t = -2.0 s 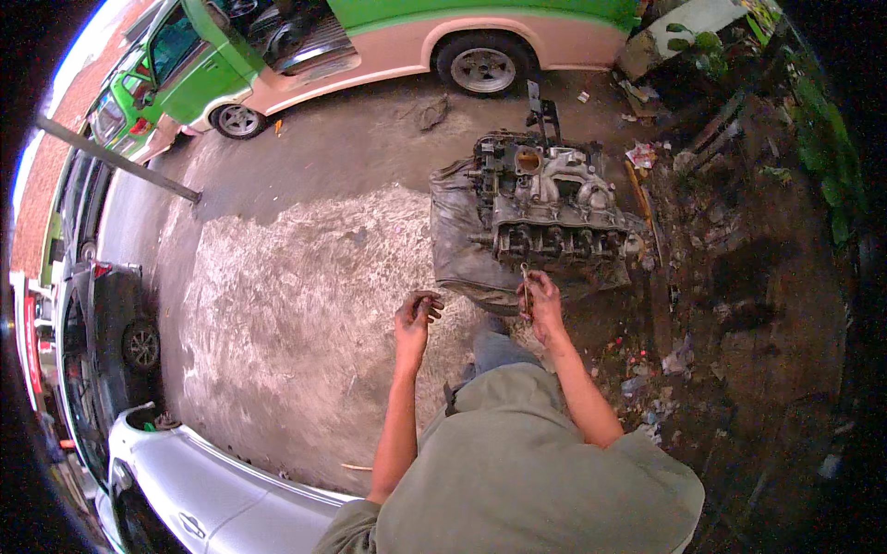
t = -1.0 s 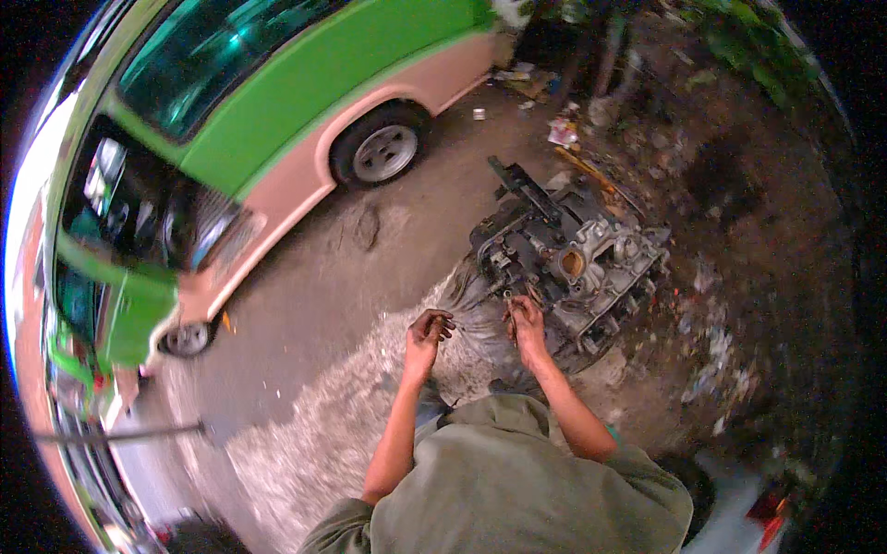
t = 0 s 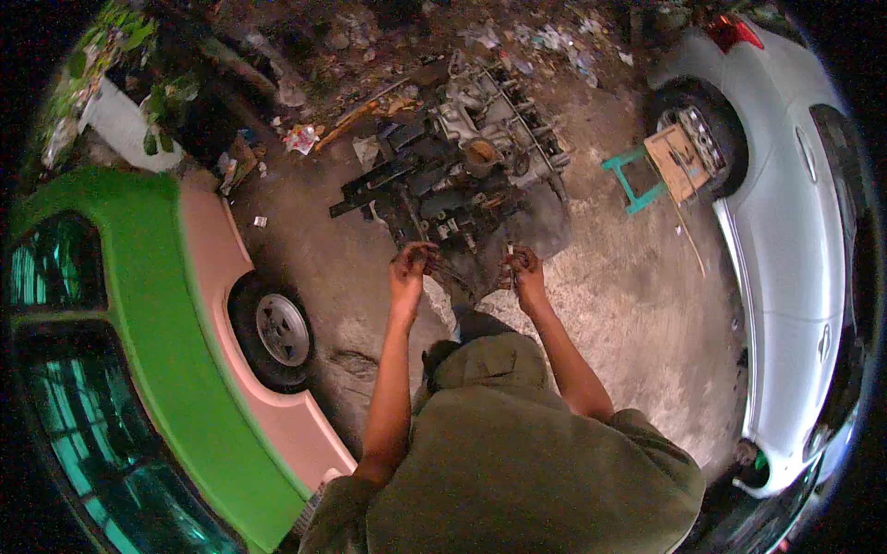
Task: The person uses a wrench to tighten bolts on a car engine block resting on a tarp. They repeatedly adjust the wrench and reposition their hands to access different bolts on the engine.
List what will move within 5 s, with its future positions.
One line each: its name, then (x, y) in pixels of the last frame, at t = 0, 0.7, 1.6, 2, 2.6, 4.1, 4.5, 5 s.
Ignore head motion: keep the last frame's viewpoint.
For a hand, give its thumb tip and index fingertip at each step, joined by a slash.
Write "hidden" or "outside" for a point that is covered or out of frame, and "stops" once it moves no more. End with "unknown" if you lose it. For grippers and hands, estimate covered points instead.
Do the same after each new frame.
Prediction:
small metal wrench: (510, 259) (479, 251) (467, 250) (466, 248) (459, 240) (466, 245) stops
left hand: (425, 250)/(432, 249) (443, 201)/(450, 203) (440, 204)/(465, 190) (448, 201)/(484, 180) (453, 196)/(487, 181) (460, 183)/(476, 167) (459, 185)/(475, 167) (454, 190)/(474, 169)
right hand: (511, 257)/(512, 249) (479, 257)/(486, 249) (463, 249)/(472, 245) (461, 245)/(471, 244) (452, 238)/(459, 241) (464, 239)/(461, 252) (466, 238)/(459, 252) (466, 239)/(468, 241)

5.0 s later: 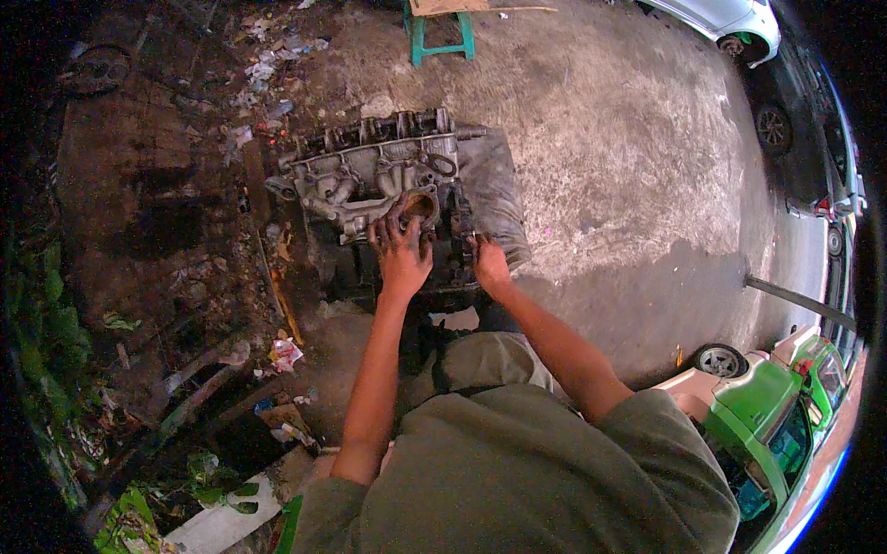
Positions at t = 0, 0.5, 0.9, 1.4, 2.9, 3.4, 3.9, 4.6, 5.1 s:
small metal wrench: (477, 242) (479, 250) (482, 250) (487, 238) (485, 252) (485, 226) (473, 221) (496, 244) (495, 218)
right hand: (474, 243)/(474, 241) (478, 248)/(477, 243) (480, 247)/(479, 243) (484, 247)/(482, 244) (488, 270)/(488, 257) (490, 229)/(492, 223) (478, 226)/(482, 225) (501, 264)/(506, 245) (499, 201)/(506, 209)

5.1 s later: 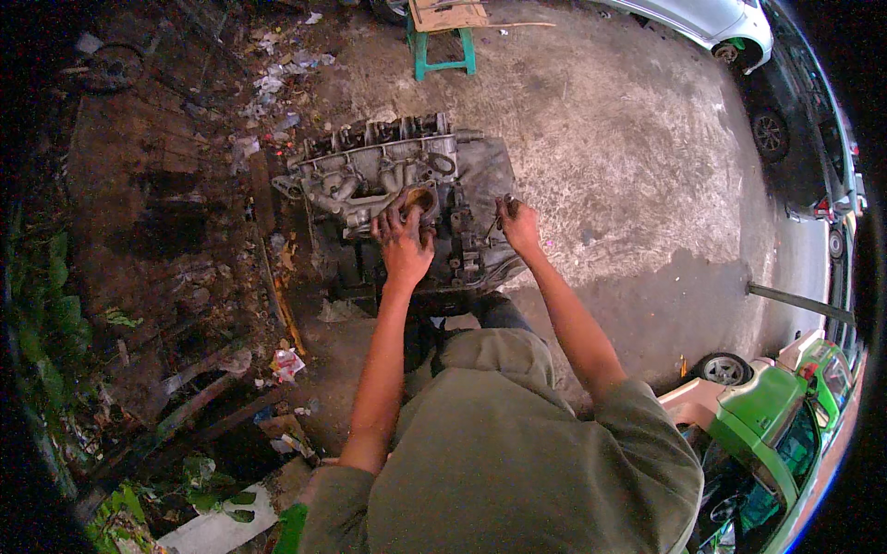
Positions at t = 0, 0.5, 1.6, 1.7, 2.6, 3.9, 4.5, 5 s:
small metal wrench: (495, 222) (482, 202) (482, 232) (490, 259) (485, 215) (499, 230) (482, 200) (479, 204)
left hand: (426, 229)/(418, 211) (428, 232)/(421, 202) (441, 276)/(453, 236) unknown
right hand: (499, 204)/(505, 213) (474, 194)/(485, 195) (481, 236)/(481, 223) (488, 261)/(483, 245) (477, 204)/(482, 210) (499, 234)/(498, 229) (475, 207)/(481, 200) (473, 217)/(476, 204)

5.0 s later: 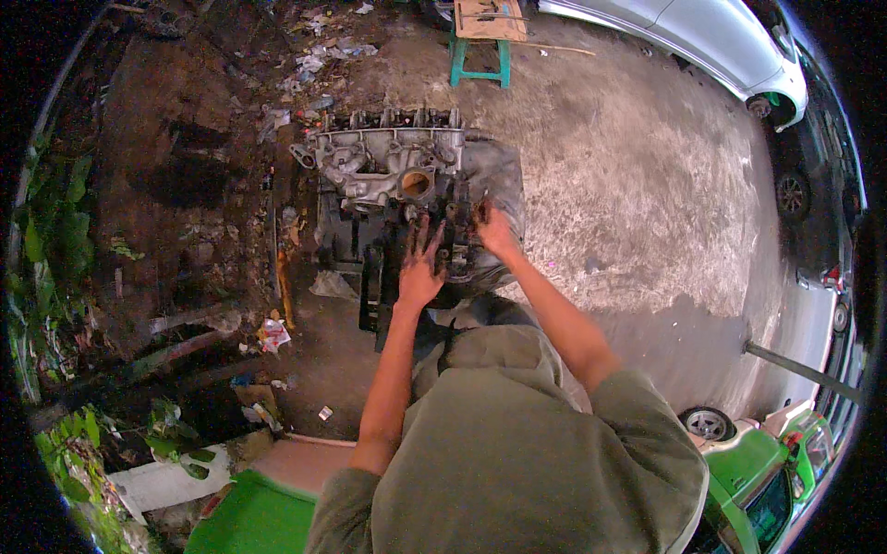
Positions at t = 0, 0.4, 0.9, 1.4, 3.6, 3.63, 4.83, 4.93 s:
small metal wrench: (482, 206) (490, 233) (485, 208) (482, 204) (479, 202) (479, 201) (499, 234) (503, 230)
left hand: (442, 267)/(443, 224) (440, 263)/(443, 223) (445, 272)/(446, 232) (446, 271)/(447, 236) (440, 282)/(429, 246) stops
right hand: (474, 217)/(479, 206) (491, 251)/(490, 237) (481, 207)/(481, 208) (477, 208)/(477, 203) (481, 216)/(483, 205) (478, 212)/(480, 203) (498, 246)/(501, 230) (497, 239)/(500, 223)

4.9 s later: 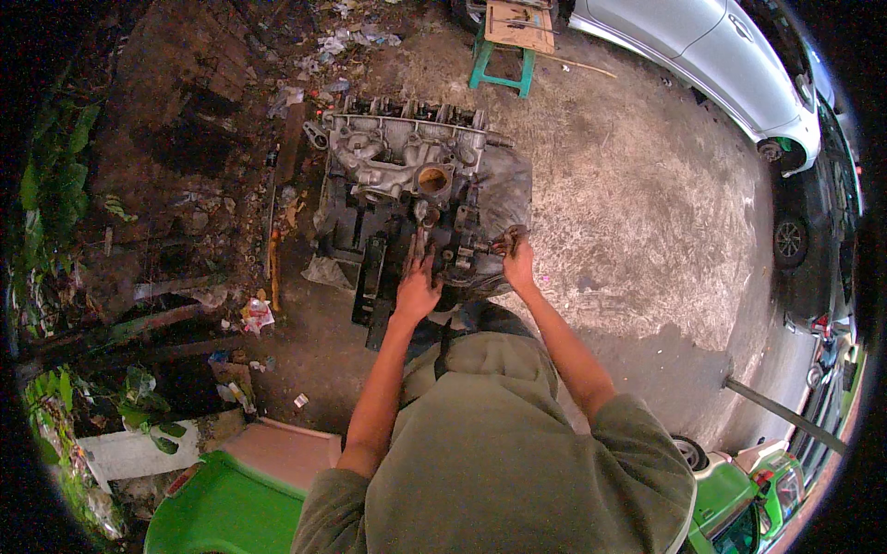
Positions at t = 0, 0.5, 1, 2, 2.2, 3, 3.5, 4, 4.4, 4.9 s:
small metal wrench: (507, 238) (501, 220) (489, 222) (499, 240) (515, 234) (485, 221) (484, 232) (501, 228) (489, 220) (485, 220)
right hand: (500, 247)/(504, 231) (492, 218)/(497, 212) (482, 221)/(484, 213) (496, 253)/(498, 232) (503, 249)/(510, 233) (482, 221)/(479, 219) (485, 239)/(480, 221) (494, 227)/(498, 221) (486, 215)/(486, 217) (483, 216)/(475, 216)

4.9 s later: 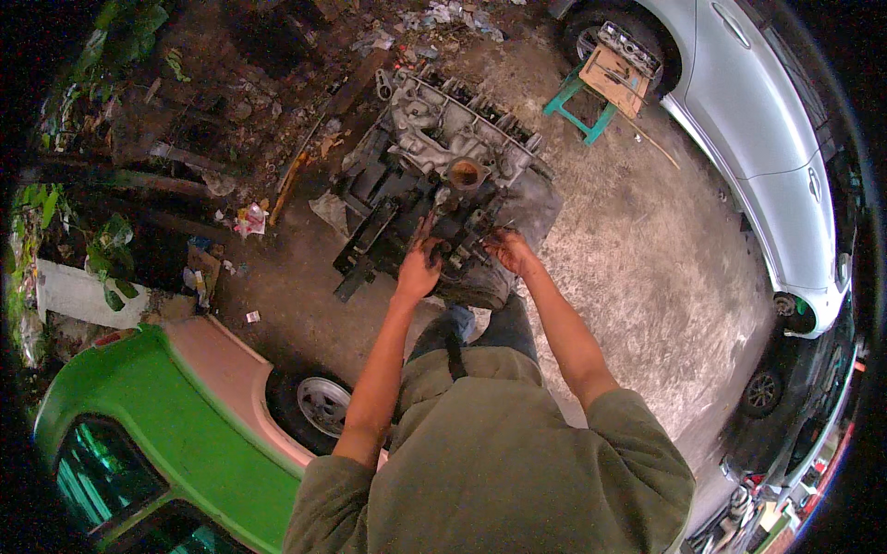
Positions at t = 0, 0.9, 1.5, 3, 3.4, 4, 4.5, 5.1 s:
small metal wrench: (496, 234) (510, 245) (498, 240) (497, 243) (502, 246) (497, 240) (498, 252) (500, 238)
right hand: (496, 229)/(489, 226) (503, 247)/(508, 241) (498, 232)/(493, 232) (495, 240)/(497, 240) (505, 238)/(500, 237) (496, 231)/(490, 227) (491, 265)/(495, 245) (494, 237)/(498, 231)

